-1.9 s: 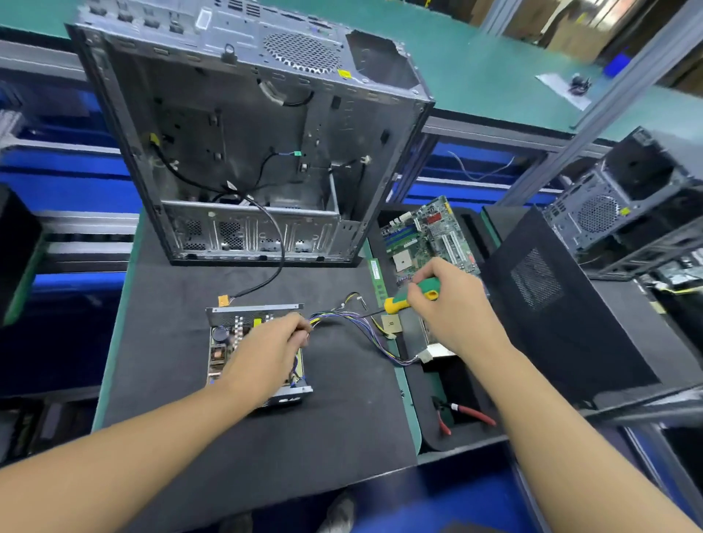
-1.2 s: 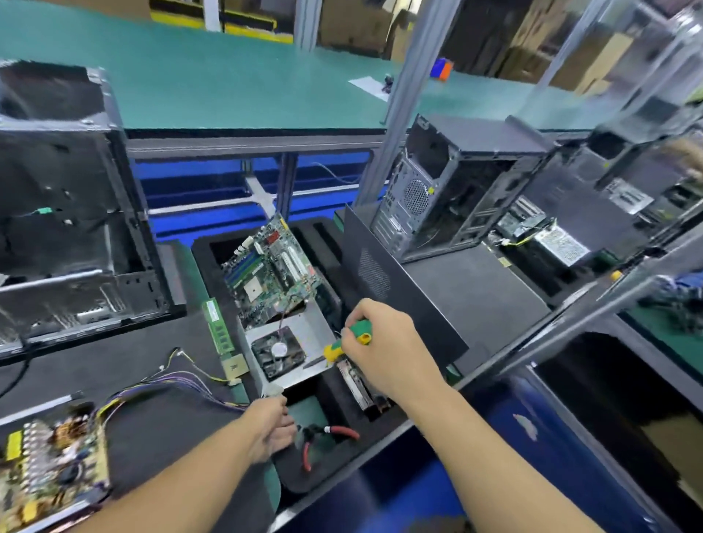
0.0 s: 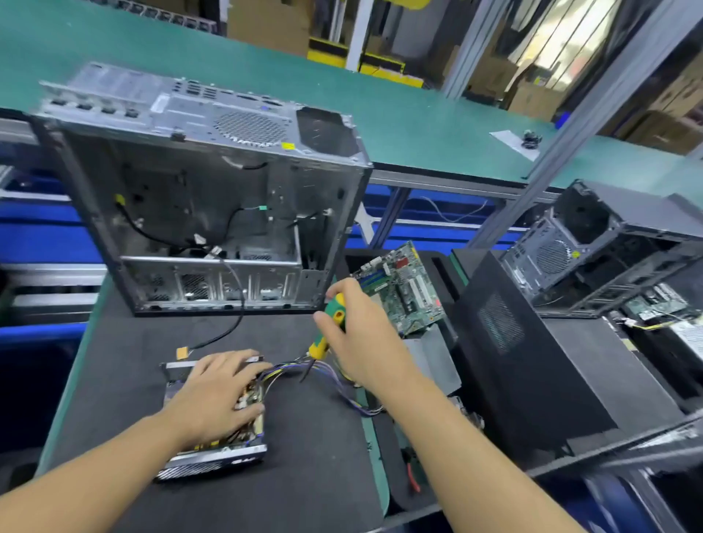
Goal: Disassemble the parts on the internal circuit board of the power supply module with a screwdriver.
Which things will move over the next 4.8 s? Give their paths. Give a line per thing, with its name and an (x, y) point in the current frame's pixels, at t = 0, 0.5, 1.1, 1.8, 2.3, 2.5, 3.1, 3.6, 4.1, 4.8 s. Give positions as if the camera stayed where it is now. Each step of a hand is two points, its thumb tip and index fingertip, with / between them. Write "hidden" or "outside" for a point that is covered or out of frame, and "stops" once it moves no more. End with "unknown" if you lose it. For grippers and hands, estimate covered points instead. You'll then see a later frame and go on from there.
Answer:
green and yellow screwdriver: (322, 342) (296, 357) (321, 328) (299, 354) (300, 356) (303, 356) (304, 363) (323, 371) (281, 380) (283, 381)
open power supply module with wires: (214, 418) (216, 404) (201, 410) (188, 429) (198, 412) (204, 410) (206, 409) (207, 411) (199, 413) (198, 420)
left hand: (261, 406)/(267, 369) (234, 390)/(236, 367) (254, 422)/(265, 398) (244, 445)/(252, 424) (237, 424)/(261, 413) (255, 432)/(252, 416) (258, 394)/(258, 397) (258, 365)/(245, 383) (238, 367)/(230, 377) (224, 385)/(230, 377)
right hand: (317, 308)/(327, 296) (297, 340)/(297, 329) (328, 311)/(332, 304) (301, 335)/(303, 326) (303, 339)/(306, 329) (307, 338)/(311, 329) (315, 341)/(322, 335) (333, 344)/(340, 334) (283, 373)/(286, 361) (288, 379)/(291, 368)

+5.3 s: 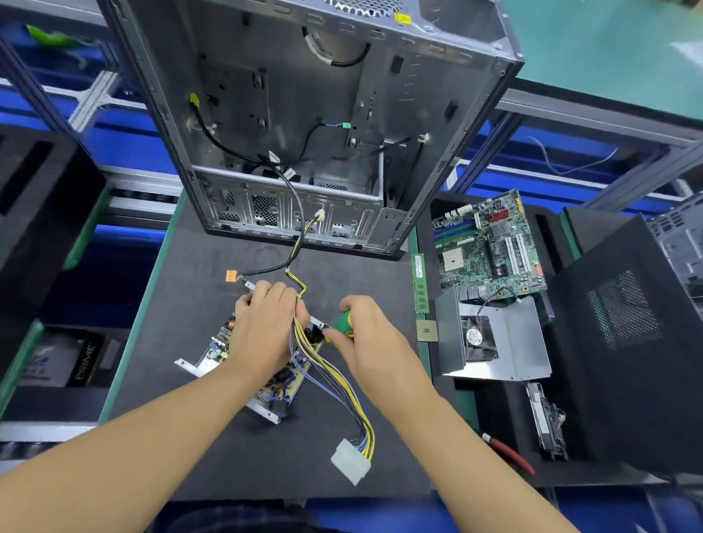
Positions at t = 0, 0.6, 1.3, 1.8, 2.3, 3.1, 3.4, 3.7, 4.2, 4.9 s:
green and yellow screwdriver: (339, 326) (322, 327) (326, 326) (335, 320) (327, 328) (333, 314) (326, 323) (326, 327) (329, 330) (322, 335)
open power supply module with wires: (255, 355) (265, 368) stops
left hand: (292, 300)/(286, 313) (293, 308)/(280, 326) stops
right hand: (325, 327)/(339, 312) (337, 326)/(335, 319) (323, 330)/(318, 307) (318, 314)/(337, 301) (321, 301)/(351, 290) (305, 305)/(341, 297) (337, 324)/(331, 294) (330, 300)/(351, 295) (337, 322)/(344, 305) (325, 305)/(352, 313)

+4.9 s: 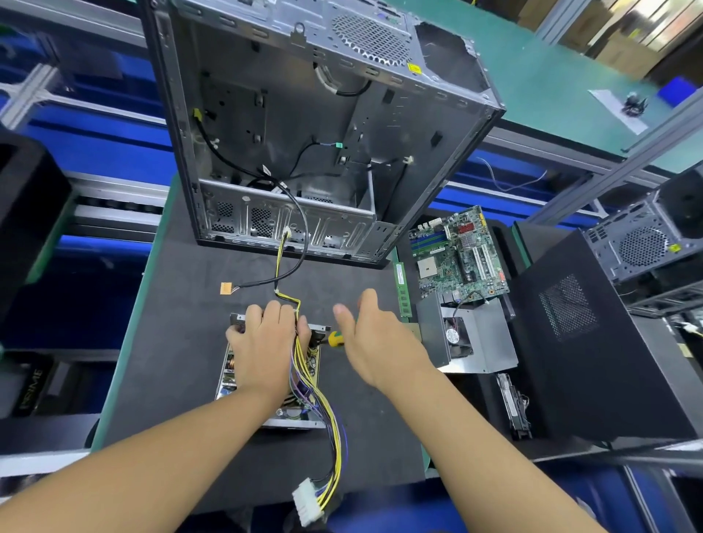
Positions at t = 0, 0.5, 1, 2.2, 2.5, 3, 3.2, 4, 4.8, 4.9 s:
green and yellow screwdriver: (335, 339) (343, 340) (347, 342) (454, 375) (485, 398) (485, 390) (479, 391) (482, 397) (394, 392) (395, 391)
open power supply module with wires: (271, 371) (271, 373) (272, 373) (274, 373) (292, 374) (314, 374) (313, 375) (314, 375) (306, 374) (313, 378)
left hand: (294, 316)/(281, 332) (295, 317)/(283, 333) (293, 318)/(283, 332) (299, 319)/(285, 331) (315, 319)/(303, 332) (343, 324)/(330, 340) (342, 322)/(327, 340) (346, 324)/(327, 340) (284, 326)/(308, 314) (309, 322)/(330, 325)
right hand: (338, 311)/(361, 318) (349, 320)/(363, 321) (355, 345)/(354, 319) (467, 359)/(479, 360) (498, 387)/(505, 386) (498, 382)/(507, 394) (498, 369)/(510, 385) (500, 382)/(505, 396) (403, 363)/(415, 375) (405, 362)/(417, 372)

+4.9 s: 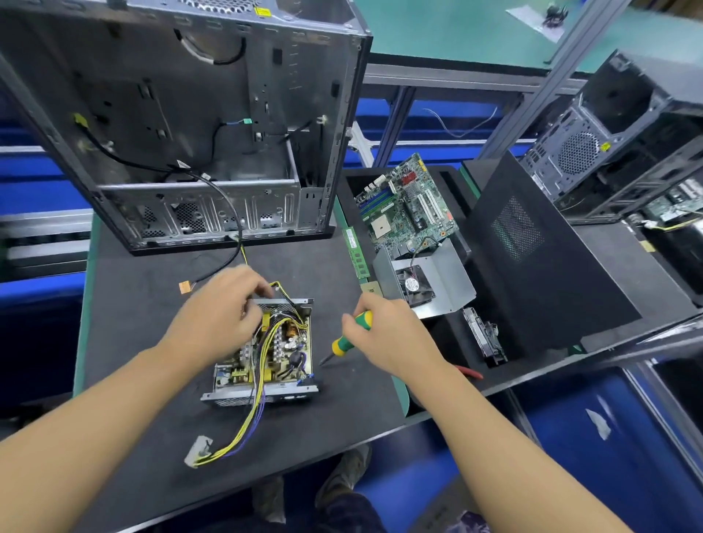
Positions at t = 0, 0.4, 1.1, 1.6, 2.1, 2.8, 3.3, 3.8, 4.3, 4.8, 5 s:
green and yellow screwdriver: (343, 344) (343, 347) (330, 349) (327, 347) (327, 351) (311, 350) (310, 351) (312, 352) (312, 351) (313, 356) (311, 359)
left hand: (247, 300)/(268, 297) (295, 365)/(329, 376) (286, 369)/(279, 375) (276, 368)/(276, 376) (277, 366)/(277, 374) (277, 369)/(277, 375) (307, 365)/(304, 358) (316, 360)/(309, 358) (316, 357)/(308, 357) (316, 357)/(310, 361) (313, 354)/(302, 364)
right hand: (346, 314)/(362, 321) (343, 316)/(360, 323) (333, 321)/(348, 326) (329, 319)/(346, 325) (327, 322)/(345, 328) (298, 349)/(310, 335) (299, 338)/(314, 323) (301, 335)/(317, 322) (303, 336)/(318, 322) (297, 328)/(331, 325) (298, 322)/(326, 331)

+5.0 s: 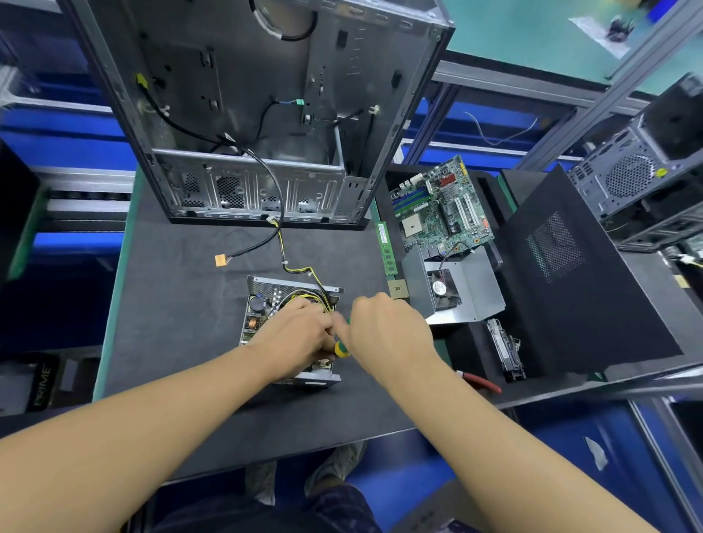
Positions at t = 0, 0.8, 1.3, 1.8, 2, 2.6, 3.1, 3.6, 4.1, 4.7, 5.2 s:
left hand: (338, 344)/(326, 352) (322, 358)/(322, 349) (320, 357)/(316, 349) (317, 356)/(311, 347) (317, 353)/(309, 347) (318, 353)/(311, 342) (318, 358)/(313, 346) (316, 356)/(309, 346) (315, 358)/(307, 349) (315, 360)/(310, 349) (317, 356)/(312, 343)
right hand: (333, 310)/(359, 323) (345, 347)/(333, 335) (348, 334)/(348, 318) (349, 341)/(341, 318) (334, 315)/(353, 310) (348, 321)/(352, 309) (338, 332)/(342, 310) (342, 341)/(346, 314) (338, 342)/(345, 314) (335, 307)/(367, 308) (327, 309)/(352, 306)

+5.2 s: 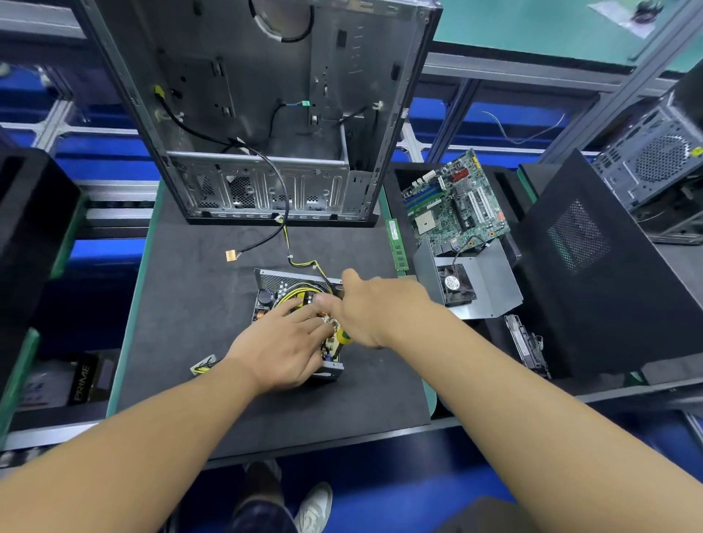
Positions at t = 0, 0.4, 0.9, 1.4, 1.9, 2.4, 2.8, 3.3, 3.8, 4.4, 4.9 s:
green and yellow screwdriver: (343, 336) (338, 315) (338, 338) (345, 338) (341, 335) (341, 337) (343, 333) (356, 323) (401, 295) (535, 303) (443, 266)
left hand: (320, 346)/(318, 335) (319, 348)/(313, 339) (317, 347)/(316, 338) (319, 347)/(322, 335) (318, 346)/(316, 336) (319, 347)/(317, 335) (318, 347)/(315, 337) (320, 347)/(319, 336) (380, 337)/(368, 315) (450, 322)/(447, 341) (329, 294)/(342, 269)
right hand: (324, 295)/(353, 294) (329, 310)/(345, 299) (331, 299)/(358, 294) (328, 292)/(363, 292) (328, 289)/(355, 293) (342, 303)/(349, 286) (350, 306)/(350, 291) (356, 307)/(355, 290) (410, 276)/(411, 264) (559, 285)/(554, 275) (460, 245)/(462, 235)

